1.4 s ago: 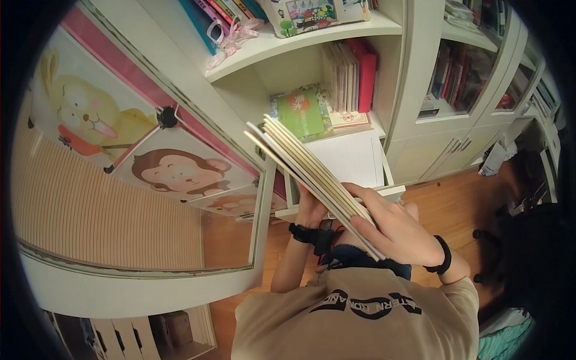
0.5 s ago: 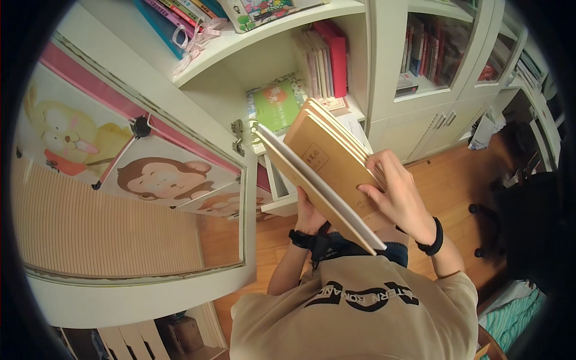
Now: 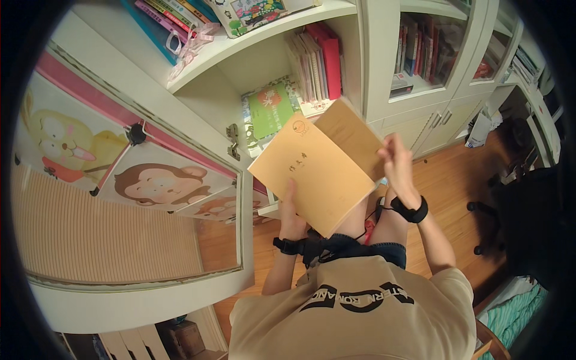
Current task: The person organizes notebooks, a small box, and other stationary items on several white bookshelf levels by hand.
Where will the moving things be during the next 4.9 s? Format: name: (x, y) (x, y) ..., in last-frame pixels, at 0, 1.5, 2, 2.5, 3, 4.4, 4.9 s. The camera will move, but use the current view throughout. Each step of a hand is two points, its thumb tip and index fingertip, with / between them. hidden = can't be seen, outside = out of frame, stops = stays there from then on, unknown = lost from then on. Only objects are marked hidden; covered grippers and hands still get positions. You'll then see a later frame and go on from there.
stack of brown kraft notebooks: (320, 166) (254, 95) (263, 75) (291, 65) stops
stack of white letter paper and folders: (319, 153) (319, 153) (319, 153) (319, 153) (319, 153) (319, 153) (302, 160)
left hand: (291, 181)/(297, 175) (239, 90)/(223, 93) (259, 74)/(239, 81) (298, 82)/(272, 73) (298, 88)/(282, 82) (315, 158)/(313, 135) (293, 198)/(292, 192)
right hand: (387, 151)/(387, 144) (276, 94)/(280, 93) (272, 106)/(291, 82) (316, 112)/(313, 109) (385, 153)/(377, 152) (324, 154)/(317, 137) (325, 153)/(327, 138)

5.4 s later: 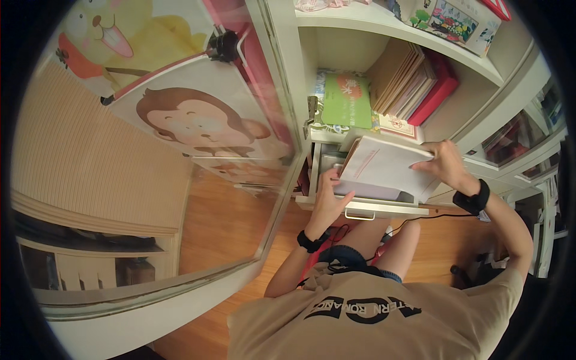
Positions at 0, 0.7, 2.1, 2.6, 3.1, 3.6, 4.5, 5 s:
stack of white letter paper and folders: (385, 167) (396, 161) (371, 83) (394, 74) (405, 76) (391, 75) stops
stack of spiral notebooks: (369, 190) (369, 190) (369, 190) (369, 190) (369, 190) (369, 190) (359, 181) (386, 154)
left hand: (353, 193)/(336, 171) (383, 186)/(361, 158) (363, 108)/(343, 111) (373, 78)/(352, 74) (384, 95)/(369, 70) (369, 103)/(354, 71) (318, 189)/(322, 179) (346, 193)/(329, 168)
right hand: (417, 168)/(420, 151) (412, 164)/(410, 152) (341, 107)/(325, 112) (371, 99)/(361, 98) (412, 163)/(404, 159) (392, 185)/(398, 165) (380, 186)/(381, 169) (409, 171)/(413, 158)

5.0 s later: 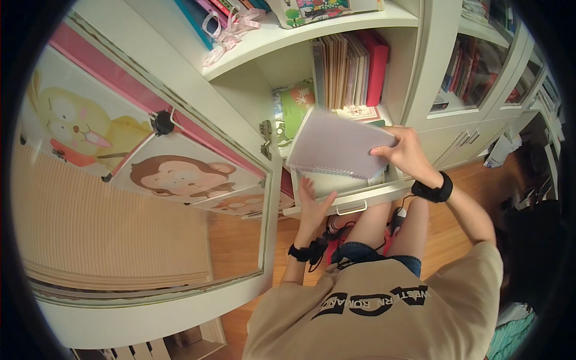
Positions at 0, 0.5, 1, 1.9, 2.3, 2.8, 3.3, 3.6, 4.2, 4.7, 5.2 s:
stack of spiral notebooks: (340, 146) (412, 178) (449, 209) (445, 210) (435, 224) (377, 241) (360, 228) (326, 206) (439, 222) (451, 220) (444, 208)
translucent green and gray binders: (337, 183) (337, 183) (337, 183) (396, 169) (436, 210) (434, 288) (334, 200) (267, 160) (265, 84) (306, 57) (312, 70)
left hand: (330, 192)/(308, 175) (378, 195)/(359, 181) (318, 171)/(296, 161) (340, 158)/(328, 145) (321, 185)/(300, 181) (337, 242)/(315, 202) (337, 224)/(279, 208) (282, 176)/(240, 176) (280, 91)/(254, 93) (308, 59)/(280, 55) (323, 95)/(289, 78)
right hand: (375, 152)/(375, 139) (393, 186)/(390, 161) (453, 205)/(443, 194) (439, 205)/(432, 195) (411, 194)/(397, 183) (359, 202)/(346, 194) (345, 185)/(327, 188) (319, 170)/(304, 177) (427, 198)/(412, 189) (444, 218)/(434, 209) (445, 213)/(433, 206)

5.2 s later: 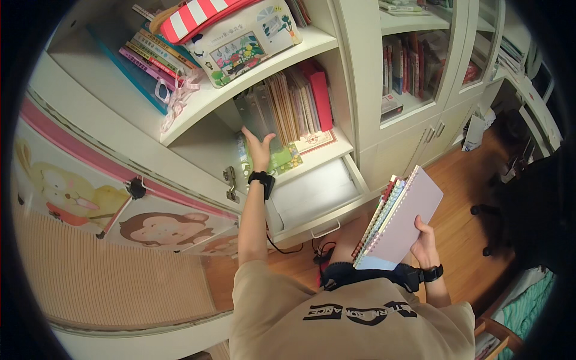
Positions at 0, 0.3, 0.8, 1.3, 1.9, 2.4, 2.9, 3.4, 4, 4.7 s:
stack of spiral notebooks: (399, 219) (393, 222) (381, 217) (356, 194) (307, 183) (322, 190) (234, 164) (231, 122) (254, 123) (261, 119)
left hand: (276, 133)/(243, 123) (270, 129)/(245, 123) (267, 133)/(249, 127) (343, 212)/(335, 189) (308, 202)/(294, 189) (329, 199)/(303, 183) (245, 179)/(227, 180) (234, 123)/(220, 124) (260, 141)/(247, 137) (263, 141)/(260, 135)
right hand: (418, 216)/(405, 211) (412, 219)/(400, 214) (399, 213)/(390, 206) (369, 191)/(367, 175) (344, 198)/(344, 174) (350, 194)/(342, 183) (368, 193)/(361, 178) (392, 199)/(385, 194) stops

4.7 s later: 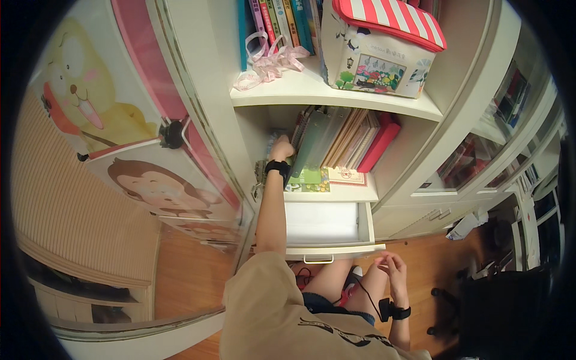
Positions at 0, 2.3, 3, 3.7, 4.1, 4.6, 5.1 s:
stack of spiral notebooks: (300, 128) (286, 141) (342, 203) (397, 230) (392, 232) (388, 201) (325, 138)
translucent green and gray binders: (316, 140) (316, 140) (316, 140) (313, 123) (303, 120) (268, 122) (279, 130)
left hand: (292, 149)/(290, 142) (281, 153)/(270, 153) (345, 230)/(327, 222) (330, 137)/(291, 112) (317, 131)/(279, 114) (282, 119)/(247, 116) (296, 146)/(256, 138)
right hand: (390, 256)/(382, 254) (362, 237)/(359, 223) (318, 242)/(329, 217) (380, 242)/(378, 237) (376, 248)/(374, 242) (362, 227)/(365, 225) (318, 161)/(328, 136)

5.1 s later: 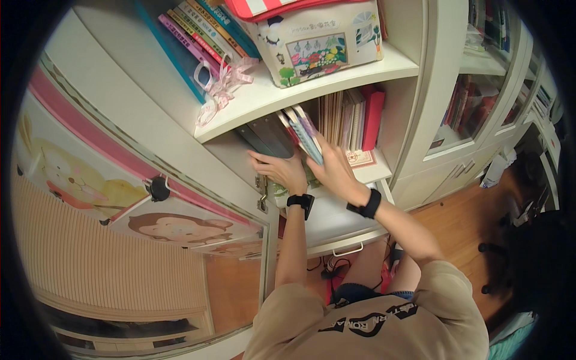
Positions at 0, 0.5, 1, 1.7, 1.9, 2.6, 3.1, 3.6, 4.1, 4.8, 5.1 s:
stack of spiral notebooks: (302, 135) (289, 133) (283, 134) (313, 131) (313, 131) (313, 131) hidden hidden hidden hidden hidden
left hand: (292, 146)/(250, 152) (290, 153)/(252, 153) (303, 198)/(300, 187) (340, 223)/(343, 218) (361, 216)/(366, 213) (541, 109)/(544, 101) unknown
right hand: (310, 157)/(311, 129) (295, 153)/(298, 131) (290, 162)/(298, 139) (399, 240)/(392, 227) (438, 214)/(432, 207) (532, 211)/(530, 207) unknown

